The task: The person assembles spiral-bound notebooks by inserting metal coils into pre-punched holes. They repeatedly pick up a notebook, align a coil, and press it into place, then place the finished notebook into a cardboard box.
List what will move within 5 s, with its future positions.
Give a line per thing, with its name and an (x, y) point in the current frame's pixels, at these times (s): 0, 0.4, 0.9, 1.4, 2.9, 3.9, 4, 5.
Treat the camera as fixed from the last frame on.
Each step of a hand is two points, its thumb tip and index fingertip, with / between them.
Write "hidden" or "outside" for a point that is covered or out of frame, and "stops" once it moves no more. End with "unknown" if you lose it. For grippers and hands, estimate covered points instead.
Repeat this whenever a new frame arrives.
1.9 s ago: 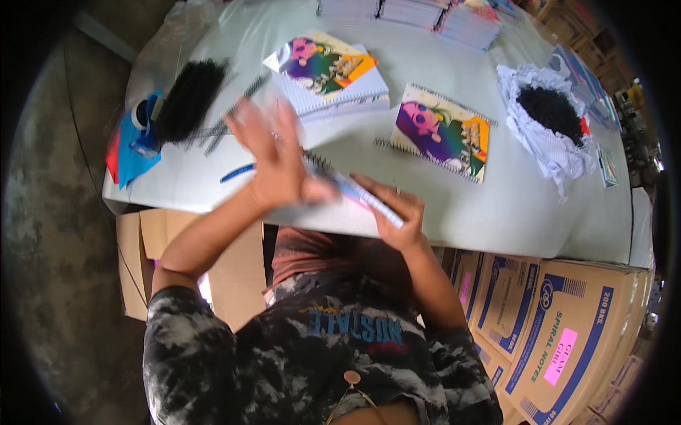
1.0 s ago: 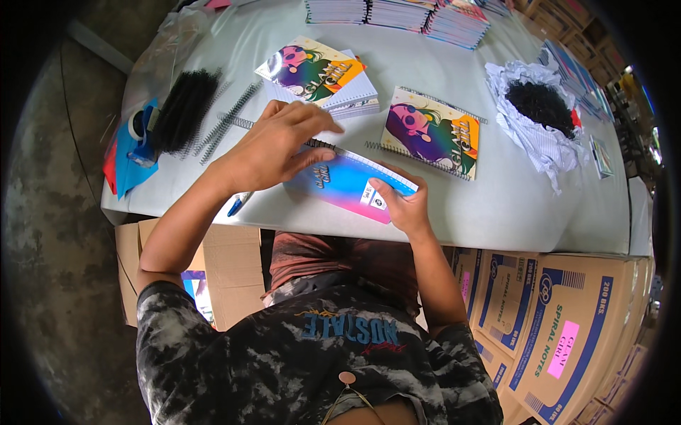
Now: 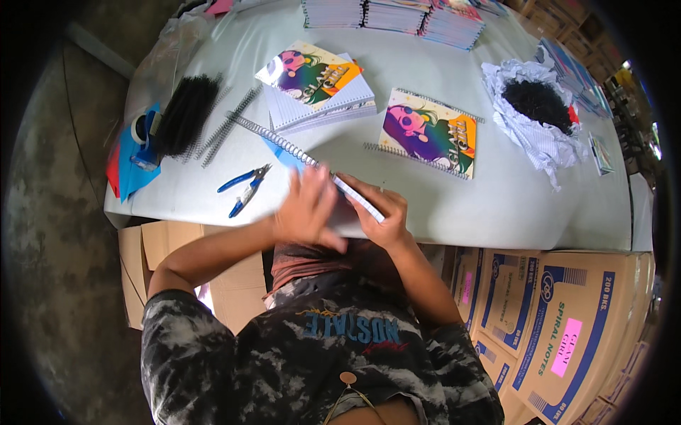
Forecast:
colorful Glam Girl notebook: (325, 183) (327, 185) (321, 169) (365, 207) (428, 130) stops
colorful Glam Girl notebook: (311, 76) (311, 76) (311, 76) (311, 76) (336, 179) (358, 170) (356, 168) (361, 164)
black spiral coil: (279, 141) (291, 154) (315, 153) (406, 168) hidden hidden hidden hidden
black spiral coil: hidden hidden hidden hidden hidden (228, 121) (228, 121) (255, 137)
left hand: (341, 251)/(331, 185) (343, 212)/(315, 139) (357, 268)/(358, 215) (346, 159)/(357, 153) (293, 186)/(297, 171) (244, 105)/(238, 102) (243, 107)/(237, 106) (291, 118)/(292, 139)
right hand: (354, 197)/(348, 173) (346, 203)/(341, 177) (341, 204)/(348, 161) (371, 165)/(375, 163) (366, 186)/(365, 161) (393, 183)/(391, 170) (392, 184)/(390, 169) (399, 179)/(394, 164)

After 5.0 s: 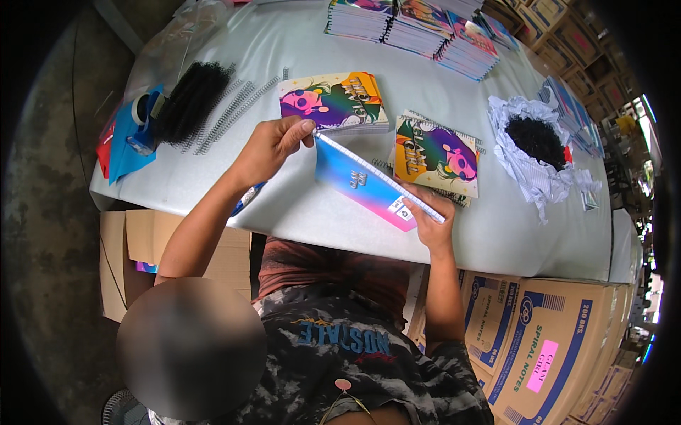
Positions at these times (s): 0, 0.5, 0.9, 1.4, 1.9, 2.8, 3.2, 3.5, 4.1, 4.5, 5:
colorful Glam Girl notebook: (372, 181) (372, 185) (345, 203) (337, 214) (331, 214) (291, 226) (339, 205) (349, 198) (329, 207) (330, 188) (324, 181)
black spiral coil: (271, 138) (271, 132) (258, 143) (266, 155) (272, 174) (278, 181) (282, 185) (285, 139) (283, 166) (309, 169) (317, 163)
left hand: (312, 125)/(307, 146) (325, 159)/(323, 110) (318, 206)/(286, 147) (317, 215)/(281, 154) (332, 245)/(323, 181) (387, 52)/(389, 5) (334, 244)/(333, 170) (354, 181)/(336, 152) (327, 242)/(328, 175) (333, 268)/(348, 215) (362, 275)/(373, 218)
right hand: (406, 199)/(404, 184) (399, 207)/(394, 189) (374, 224)/(375, 203) (365, 234)/(366, 212) (360, 230)/(356, 208) (308, 242)/(292, 224) (356, 221)/(356, 201) (361, 207)/(362, 187) (352, 221)/(348, 198) (350, 218)/(353, 190) (339, 225)/(349, 191)

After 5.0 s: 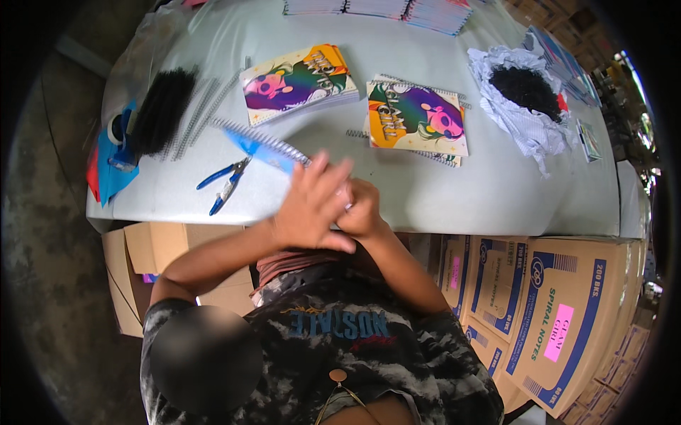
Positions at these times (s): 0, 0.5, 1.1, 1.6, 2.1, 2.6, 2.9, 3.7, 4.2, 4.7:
colorful Glam Girl notebook: (416, 118) (416, 118) (417, 135) (417, 148) (433, 91) hidden hidden hidden hidden hidden
colorful Glam Girl notebook: (289, 161) (354, 193) (370, 132) (421, 111) (419, 123) (421, 114) stops
colorful Glam Girl notebook: (297, 82) (297, 82) (297, 82) (297, 82) (297, 82) (297, 82) (300, 80) (354, 164) (359, 153) (360, 150)
black spiral coil: (279, 145) (374, 176) (403, 152) (417, 140) (410, 154) (410, 143) stops
black spiral coil: hidden hidden hidden hidden hidden hidden hidden (200, 117) (248, 137) (248, 124)
left hand: (348, 254)/(345, 192) (320, 151)/(323, 140) (310, 97)/(275, 58) (384, 158)/(364, 120) (372, 145)/(359, 117) (377, 137)/(367, 113) (315, 105)/(313, 83) (218, 103)/(215, 100) (286, 135)/(288, 124) (278, 106)/(277, 122)
right hand: (315, 205)/(319, 168) (346, 157)/(346, 155) (424, 121)/(454, 99) (445, 163)/(471, 145) (435, 170)/(458, 161) (437, 159)/(462, 146) (451, 159)/(491, 148) (391, 169)/(392, 150) stops

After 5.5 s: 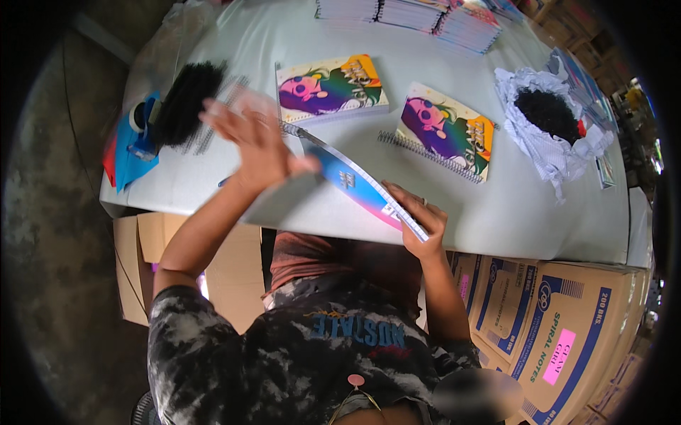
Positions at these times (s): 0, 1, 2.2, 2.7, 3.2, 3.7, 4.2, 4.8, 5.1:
colorful Glam Girl notebook: (360, 183) (337, 204) (327, 173) (383, 144) (388, 210) (387, 213) (411, 223) (443, 127) (439, 123)
black spiral coil: (261, 125) (258, 147) (301, 145) (407, 138) (433, 186) (433, 198) (448, 209) hidden hidden
left hand: (324, 182)/(281, 114) (329, 222)/(300, 149) (347, 264)/(367, 213) (382, 232)/(372, 164) (386, 160)/(396, 150) (390, 173)/(395, 168) (418, 183)/(418, 179) (388, 88)/(380, 62) (326, 118)/(325, 99)
right hand: (395, 208)/(391, 188) (368, 222)/(363, 204) (349, 212)/(350, 178) (355, 229)/(397, 157) (408, 175)/(411, 163) (406, 189)/(413, 172) (437, 197)/(442, 179) (475, 156)/(488, 146) (444, 92)/(459, 73)

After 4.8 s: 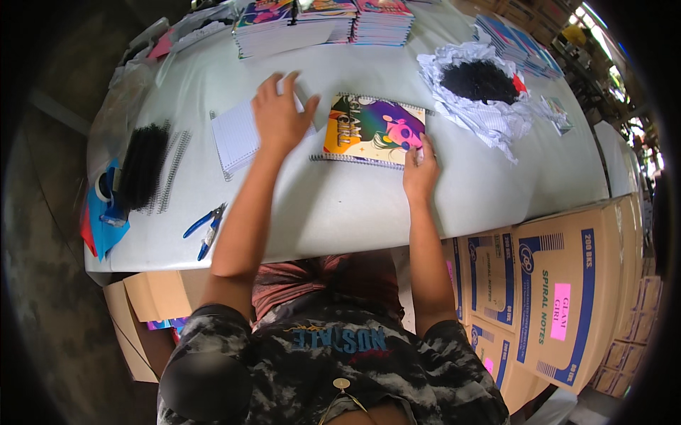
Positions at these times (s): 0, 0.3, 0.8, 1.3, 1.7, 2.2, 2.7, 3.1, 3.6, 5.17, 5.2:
colorful Glam Girl notebook: (257, 130) (257, 130) (257, 130) (257, 130) (257, 130) (257, 130) (291, 161) (303, 196) (306, 199) (314, 192) (314, 192)
loose notebook cover with white back: (285, 38) (285, 38) (288, 33) (270, 35) (261, 36) (249, 54) hidden hidden hidden hidden hidden
black spiral coil: (219, 146) (219, 146) (219, 146) (219, 146) (219, 146) (219, 146) (219, 146) (219, 146) (218, 141) (213, 180) (216, 185)
left hand: (311, 109)/(298, 87) (264, 152)/(259, 135) (263, 158)/(264, 145) (265, 161)/(266, 146) (272, 159)/(270, 145) (270, 163)/(266, 147) (251, 160)/(225, 142) (269, 214)/(263, 191) (212, 128)/(206, 125) (244, 180)/(244, 160) (243, 187)/(245, 163)
right hand: (413, 148)/(424, 134) (365, 97)/(375, 74) (312, 32)/(347, 15) (303, 27)/(315, 21) (297, 41)/(309, 32) (282, 54)/(284, 52) (343, 174)/(342, 142) (337, 207)/(337, 194) (341, 207)/(341, 197) (349, 202)/(339, 187) (349, 203)/(338, 188)

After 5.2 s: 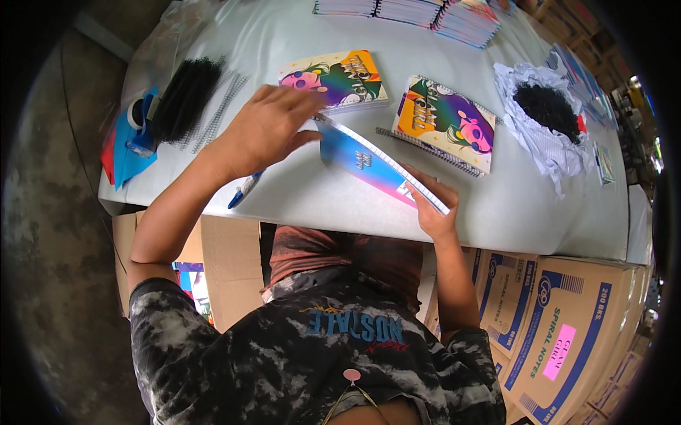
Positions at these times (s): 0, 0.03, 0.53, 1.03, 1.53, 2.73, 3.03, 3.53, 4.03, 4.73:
colorful Glam Girl notebook: (378, 166) (379, 166) (343, 190) (344, 210) (330, 197) (357, 144) (358, 219) (414, 126) (446, 122) (445, 120)
colorful Glam Girl notebook: (333, 82) (333, 82) (333, 82) (333, 82) (333, 82) (333, 82) (333, 82) (333, 82) (333, 83) (364, 157)
black spiral coil: (279, 122) (280, 129) (256, 125) (265, 149) (262, 157) (363, 128) (399, 182) (455, 180) (425, 147) (427, 147)
left hand: (308, 132)/(315, 111) (304, 140)/(314, 115) (310, 180)/(269, 118) (336, 231)/(320, 172) (326, 212)/(314, 155) (385, 228)/(376, 159) (348, 157)/(354, 149) (358, 96)/(320, 48) (371, 111)/(367, 87) (240, 102)/(241, 96)
right hand: (410, 186)/(405, 168) (409, 187)/(405, 169) (382, 211)/(377, 192) (366, 219)/(367, 194) (357, 209)/(358, 182) (345, 213)/(373, 154) (372, 161)/(368, 157) (473, 139)/(494, 125) (473, 163)/(500, 157) (404, 163)/(404, 147)

